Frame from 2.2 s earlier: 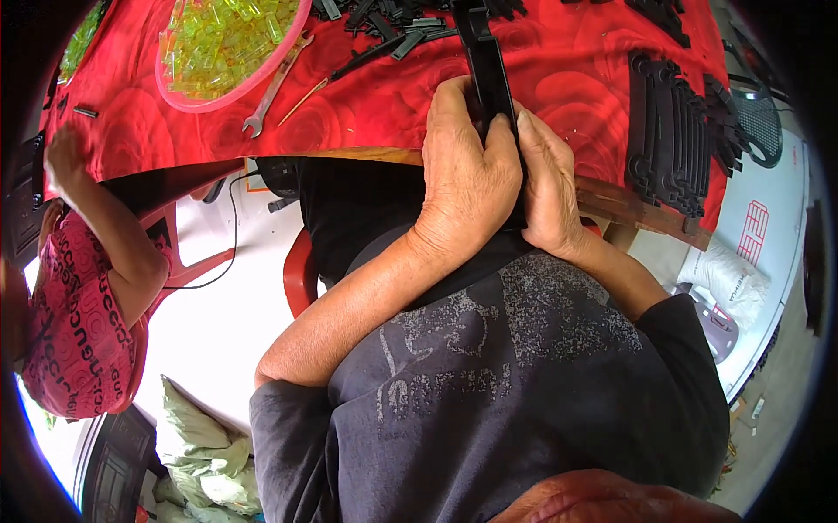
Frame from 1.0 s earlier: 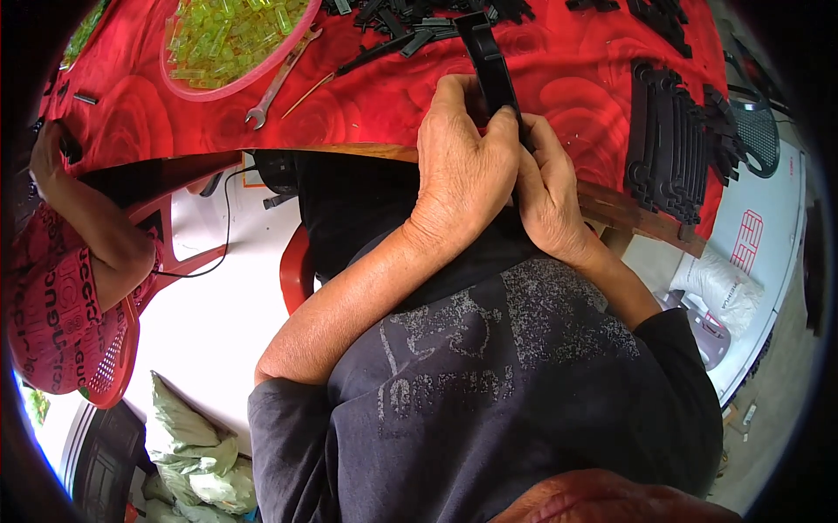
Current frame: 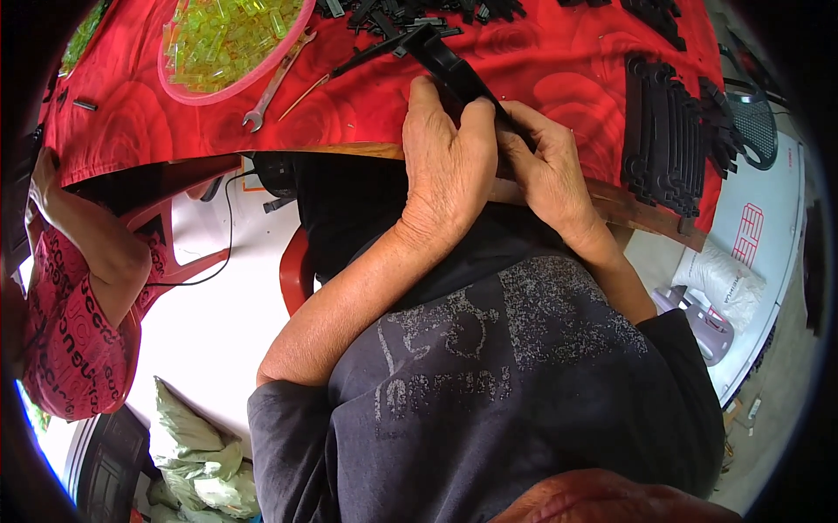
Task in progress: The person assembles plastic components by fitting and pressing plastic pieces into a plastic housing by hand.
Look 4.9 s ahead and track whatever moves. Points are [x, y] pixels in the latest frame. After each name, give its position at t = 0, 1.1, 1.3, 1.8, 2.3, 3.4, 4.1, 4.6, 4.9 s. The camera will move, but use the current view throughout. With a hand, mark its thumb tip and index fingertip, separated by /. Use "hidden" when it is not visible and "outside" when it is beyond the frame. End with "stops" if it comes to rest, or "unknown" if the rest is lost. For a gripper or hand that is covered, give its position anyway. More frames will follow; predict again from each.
long black plastic housing: [474, 92] [509, 93] [513, 95] [509, 104] [497, 109] [486, 111] [486, 121] [485, 139] [476, 156]
left hand: [478, 104]/[460, 99] [365, 84]/[363, 68] [304, 97]/[303, 80] [301, 94]/[301, 87] [343, 80]/[333, 69] [478, 131]/[486, 113] [470, 136]/[472, 120] [457, 151]/[445, 97] [456, 166]/[453, 123]
right hand: [493, 125]/[481, 114] [533, 112]/[526, 107] [539, 111]/[539, 108] [536, 116]/[545, 112] [521, 120]/[535, 119] [511, 121]/[528, 117] [512, 132]/[529, 126] [517, 155]/[523, 145] [509, 167]/[502, 139]

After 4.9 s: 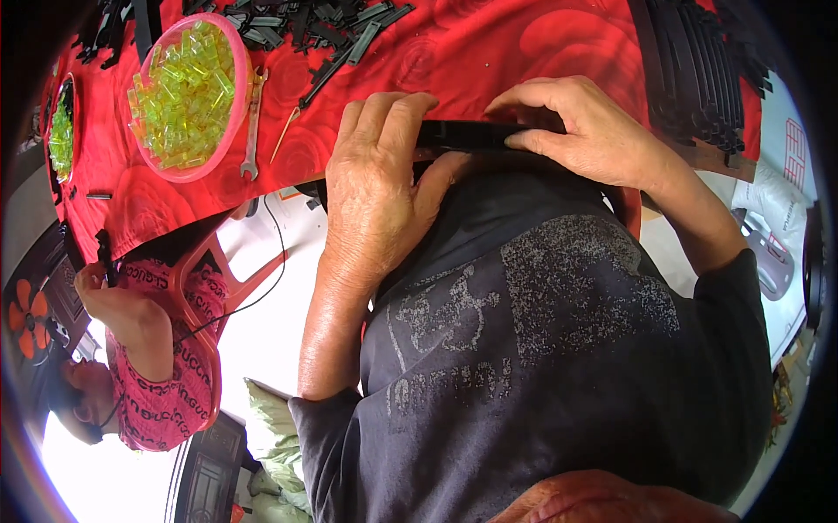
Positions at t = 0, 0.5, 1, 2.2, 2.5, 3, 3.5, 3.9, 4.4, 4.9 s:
long black plastic housing: [471, 136] [480, 162] [483, 165] [487, 159] [487, 157] [488, 161] [488, 165] [483, 165] [478, 155] [487, 124]
left hand: [451, 154]/[432, 111] [464, 186]/[452, 146] [468, 192]/[460, 151] [478, 174]/[473, 159] [482, 170]/[477, 161] [482, 173]/[477, 164] [481, 177]/[475, 169] [478, 175]/[473, 166] [477, 168]/[469, 153] [335, 84]/[331, 77]
right hand: [511, 138]/[498, 105] [519, 156]/[505, 149] [511, 158]/[502, 157] [513, 165]/[505, 153] [511, 165]/[504, 152] [513, 167]/[503, 158] [515, 169]/[502, 157] [514, 166]/[503, 158] [508, 159]/[498, 147] [511, 121]/[505, 116]

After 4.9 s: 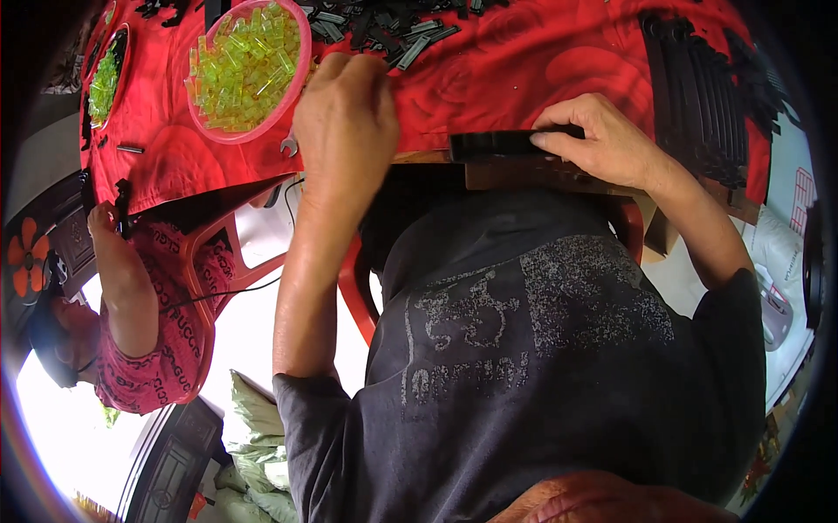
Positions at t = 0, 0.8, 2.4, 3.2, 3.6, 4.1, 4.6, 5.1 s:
long black plastic housing: [516, 143] [503, 120] [519, 120] stops
left hand: [383, 81]/[381, 75] [360, 94]/[353, 88] [471, 135]/[451, 137] [474, 131]/[452, 134] [471, 137]/[456, 136] [478, 131]/[455, 138] [483, 136]/[463, 136] [484, 127]/[452, 139]
right hand: [539, 141]/[533, 137] [532, 117]/[535, 106] [536, 137]/[533, 118] [527, 140]/[526, 121] stops

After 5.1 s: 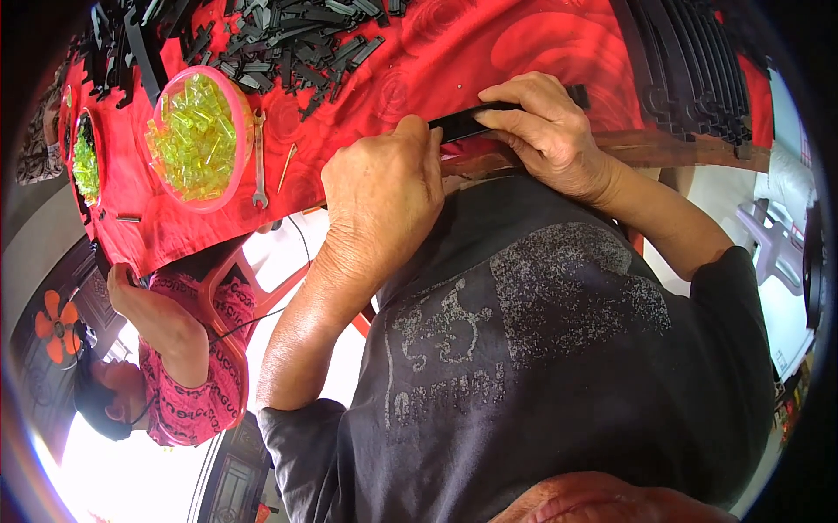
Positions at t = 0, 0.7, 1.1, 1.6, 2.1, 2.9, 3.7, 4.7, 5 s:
left hand: [439, 136]/[410, 156] [441, 134]/[411, 155] [443, 136]/[416, 156] [443, 136]/[420, 159] [452, 139]/[431, 158] [444, 139]/[418, 153] [447, 152]/[418, 149] [433, 163]/[427, 158] [442, 158]/[430, 157]

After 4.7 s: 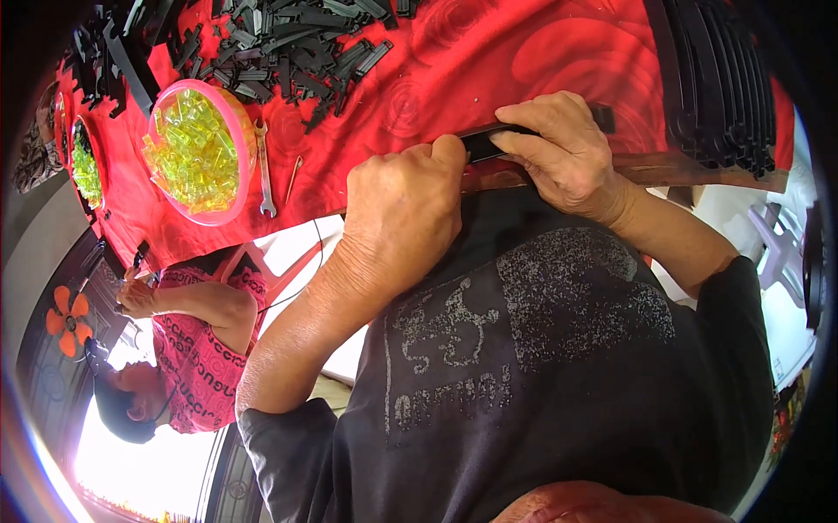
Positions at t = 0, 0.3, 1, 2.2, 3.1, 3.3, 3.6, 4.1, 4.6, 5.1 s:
long black plastic housing: [498, 139] [499, 138] [498, 134] [558, 62] [485, 87] [485, 94] [489, 122] [488, 145] stops
thin black hand tool: hidden hidden hidden [448, 144] [429, 152] [432, 152] [436, 169] hidden hidden hidden
left hand: [443, 175]/[437, 171] [452, 170]/[440, 171] [438, 171]/[426, 170] [448, 152]/[443, 149] [429, 168]/[424, 169] [434, 168]/[423, 180] [433, 180]/[423, 183] [450, 190]/[426, 204] [454, 187]/[428, 199] [457, 187]/[437, 195]
right hand: [515, 156]/[504, 137] [517, 154]/[504, 137] [513, 143]/[505, 130] [547, 79]/[574, 64] [527, 93]/[513, 55] [520, 74]/[475, 36] [536, 99]/[491, 74] [530, 133]/[514, 118] [527, 133]/[520, 130] [526, 140]/[515, 136]

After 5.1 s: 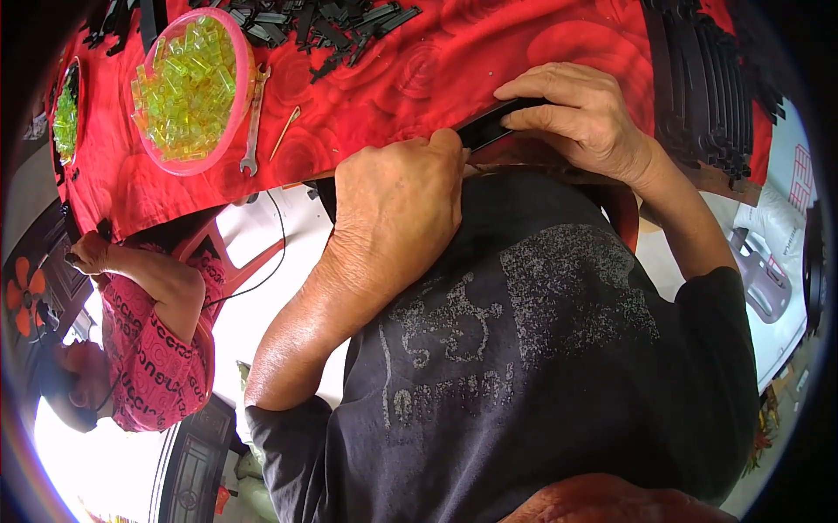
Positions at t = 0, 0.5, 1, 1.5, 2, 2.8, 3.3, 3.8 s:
long black plastic housing: [491, 126] [487, 125] [486, 124] [490, 127] [489, 128] [483, 128] [475, 135] [475, 136]
left hand: [458, 159]/[436, 166] [461, 153]/[428, 168] [461, 155]/[430, 167] [463, 161]/[438, 166] [446, 171]/[444, 171] [449, 164]/[430, 169] [412, 167]/[403, 159] [393, 168]/[387, 164]

